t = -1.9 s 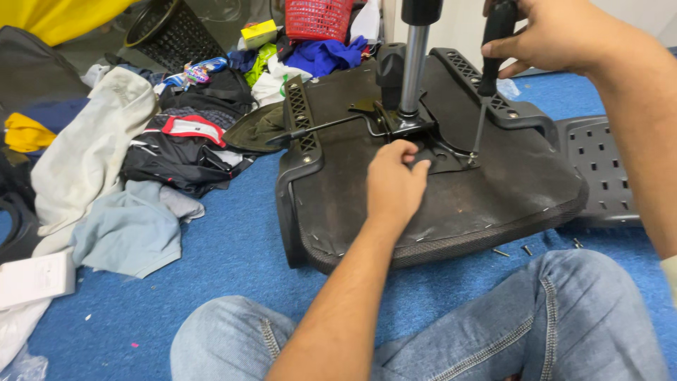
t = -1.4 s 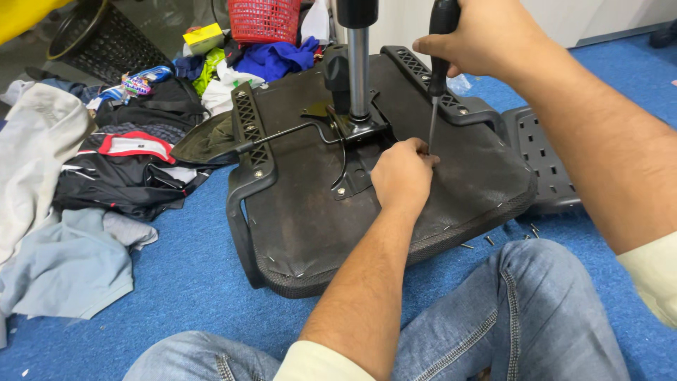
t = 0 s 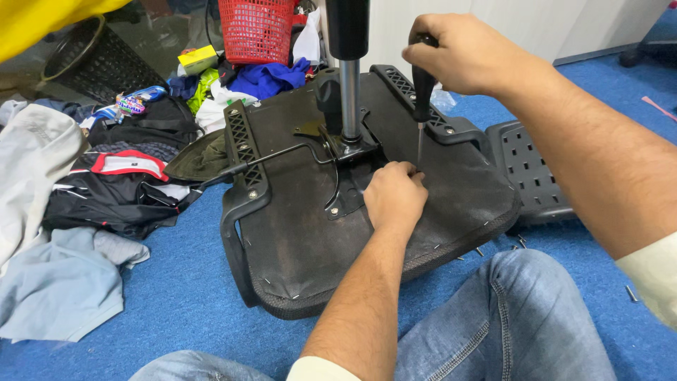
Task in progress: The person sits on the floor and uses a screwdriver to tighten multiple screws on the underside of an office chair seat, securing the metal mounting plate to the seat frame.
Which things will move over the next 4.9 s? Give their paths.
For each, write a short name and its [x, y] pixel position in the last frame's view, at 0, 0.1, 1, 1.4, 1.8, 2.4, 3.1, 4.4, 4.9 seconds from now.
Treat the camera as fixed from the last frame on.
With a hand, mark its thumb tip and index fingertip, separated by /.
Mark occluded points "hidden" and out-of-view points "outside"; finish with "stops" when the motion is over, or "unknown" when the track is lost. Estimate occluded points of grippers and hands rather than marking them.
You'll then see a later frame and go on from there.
black-handled screwdriver: [422, 104] [420, 105] [426, 115] [441, 100] [443, 100] [443, 105] [440, 108] [429, 108] [429, 107]
right hand: [409, 55]/[414, 49] [409, 57]/[399, 43] [411, 72]/[421, 70] [439, 56]/[457, 42] [447, 51]/[458, 41] [448, 59]/[450, 42] [433, 67]/[434, 57] [423, 71]/[413, 61] [430, 69]/[415, 54]

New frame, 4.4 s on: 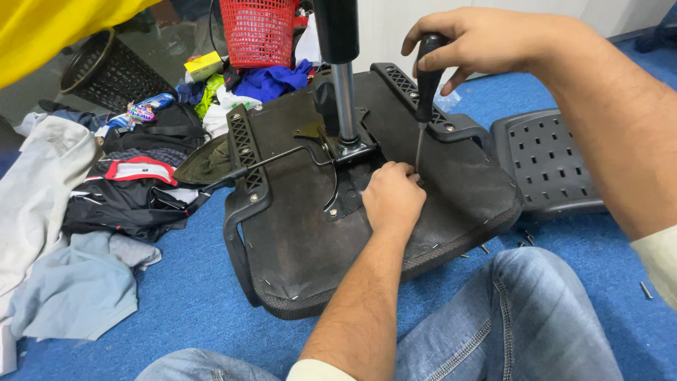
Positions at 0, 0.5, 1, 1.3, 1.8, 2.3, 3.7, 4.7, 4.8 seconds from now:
black-handled screwdriver: [425, 104] [426, 103] [427, 103] [428, 100] [423, 111] [416, 119] [431, 107] [406, 107] [404, 108]
black office chair seat: [362, 190] [362, 190] [362, 190] [368, 184] [364, 188] [346, 195] [364, 191] stops
left hand: [415, 175]/[413, 173] [420, 174]/[414, 175] [353, 191]/[339, 178] [280, 235]/[240, 241] [271, 252]/[273, 253] [243, 267]/[251, 266] [371, 206]/[353, 182] [412, 182]/[404, 182] [410, 183]/[402, 182]
right hand: [418, 67]/[408, 57] [425, 64]/[410, 49] [416, 62]/[423, 59] [416, 60]/[422, 55] [410, 77]/[416, 64] [407, 83]/[410, 71] [430, 68]/[431, 61] [399, 77]/[387, 39] [397, 77]/[381, 42]

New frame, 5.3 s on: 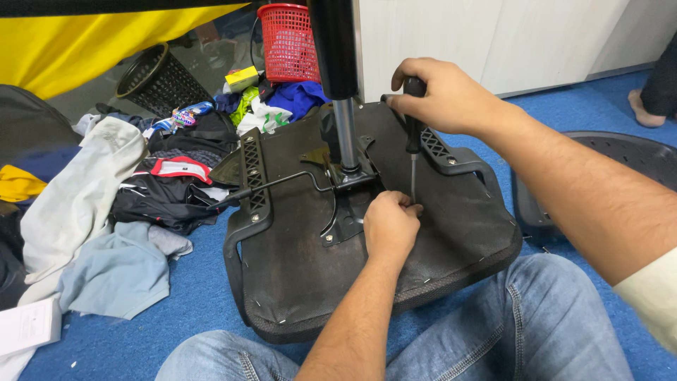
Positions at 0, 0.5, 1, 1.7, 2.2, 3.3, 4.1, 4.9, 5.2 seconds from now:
right hand: [396, 103]/[394, 85] [399, 105]/[400, 94] [399, 109]/[411, 99] [409, 109]/[419, 92] [410, 108]/[424, 99] [400, 109]/[406, 101] [410, 104]/[417, 95] [420, 97]/[406, 85] [408, 100]/[413, 96]

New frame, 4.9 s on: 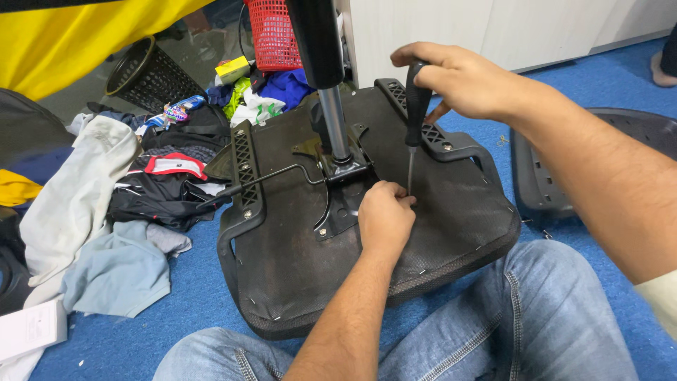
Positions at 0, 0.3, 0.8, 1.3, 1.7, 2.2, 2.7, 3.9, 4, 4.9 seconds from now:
black-handled screwdriver: [414, 129] [414, 126] [414, 128] [406, 127] [391, 131] [392, 133] [400, 128] [409, 134] [408, 133] [421, 125]
right hand: [410, 80]/[395, 68] [398, 84]/[403, 80] [392, 86]/[400, 84] [386, 84]/[388, 79] [375, 79]/[356, 77] [361, 92]/[367, 82] [372, 92]/[381, 85] [392, 95]/[395, 84] [395, 96]/[399, 71] [423, 77]/[415, 59]

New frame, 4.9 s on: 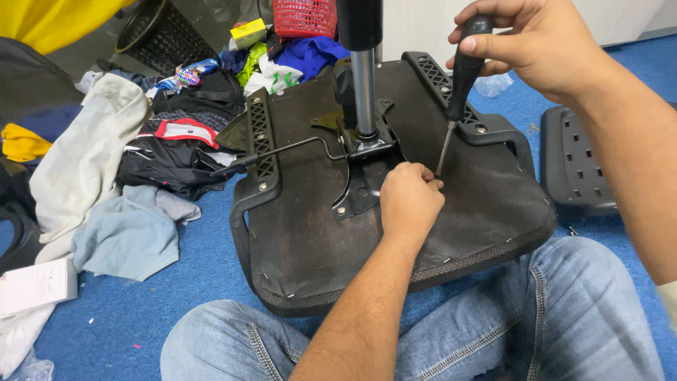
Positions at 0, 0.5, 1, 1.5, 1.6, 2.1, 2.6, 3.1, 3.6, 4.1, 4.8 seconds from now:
black-handled screwdriver: [458, 102] [459, 101] [456, 106] [461, 108] [458, 107] [457, 109] [452, 110] [451, 111] [451, 111] [453, 108] [444, 112]
right hand: [467, 47]/[460, 24] [460, 46]/[469, 20] [451, 56]/[446, 27] [455, 66]/[465, 57] [460, 65]/[456, 53] [453, 64]/[461, 56] [444, 70]/[458, 67] [439, 73]/[457, 72] [447, 72]/[452, 67] [450, 68]/[442, 61] [424, 85]/[438, 67]

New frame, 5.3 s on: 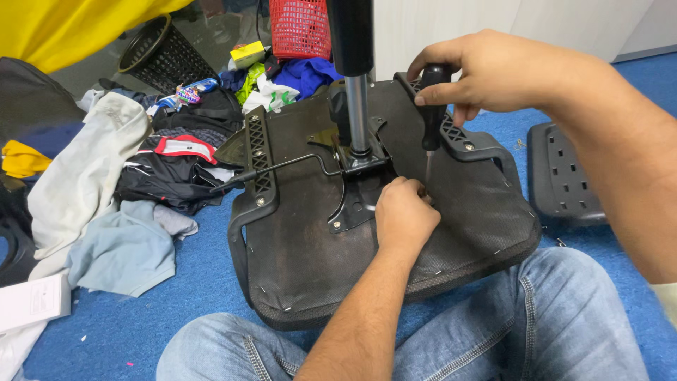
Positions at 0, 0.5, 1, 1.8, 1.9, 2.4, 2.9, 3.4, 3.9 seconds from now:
black-handled screwdriver: [432, 132] [434, 132] [431, 131] [441, 127] [443, 127] [443, 127] [433, 128] [435, 131] [446, 129]
right hand: [427, 101]/[419, 82] [435, 106]/[418, 85] [417, 87]/[409, 82] [426, 89]/[442, 85] [431, 87]/[447, 84] [435, 88]/[449, 87] [429, 99]/[434, 88] [433, 90]/[420, 79] [442, 88]/[445, 87]

